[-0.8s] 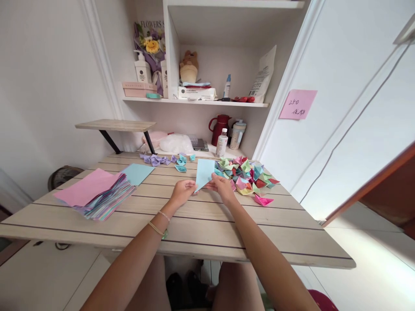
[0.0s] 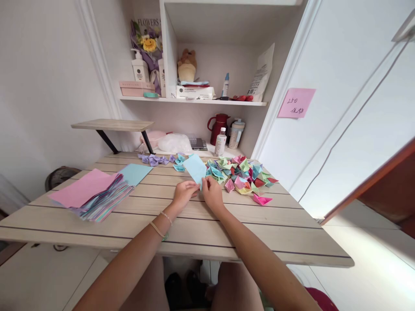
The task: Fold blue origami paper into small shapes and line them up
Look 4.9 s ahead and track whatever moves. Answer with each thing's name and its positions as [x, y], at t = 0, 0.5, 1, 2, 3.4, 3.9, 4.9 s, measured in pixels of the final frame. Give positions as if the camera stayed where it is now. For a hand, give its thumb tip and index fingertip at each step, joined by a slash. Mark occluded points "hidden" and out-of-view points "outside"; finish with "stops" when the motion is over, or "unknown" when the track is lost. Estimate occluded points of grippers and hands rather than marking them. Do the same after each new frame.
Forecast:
light blue origami paper: [195, 169] [191, 170] [196, 181] [198, 180] [208, 175] [208, 176] [197, 171]
left hand: [201, 187]/[198, 186] [196, 183]/[195, 188] [196, 183]/[196, 180] [194, 180]/[196, 175] [197, 182]/[193, 181] [197, 182]/[195, 178] [194, 180]/[193, 179]
right hand: [204, 180]/[203, 186] [202, 181]/[201, 185] [204, 184]/[201, 180] [204, 184]/[207, 185] [207, 179]/[206, 175] [207, 180]/[206, 176] [206, 179]/[205, 179]

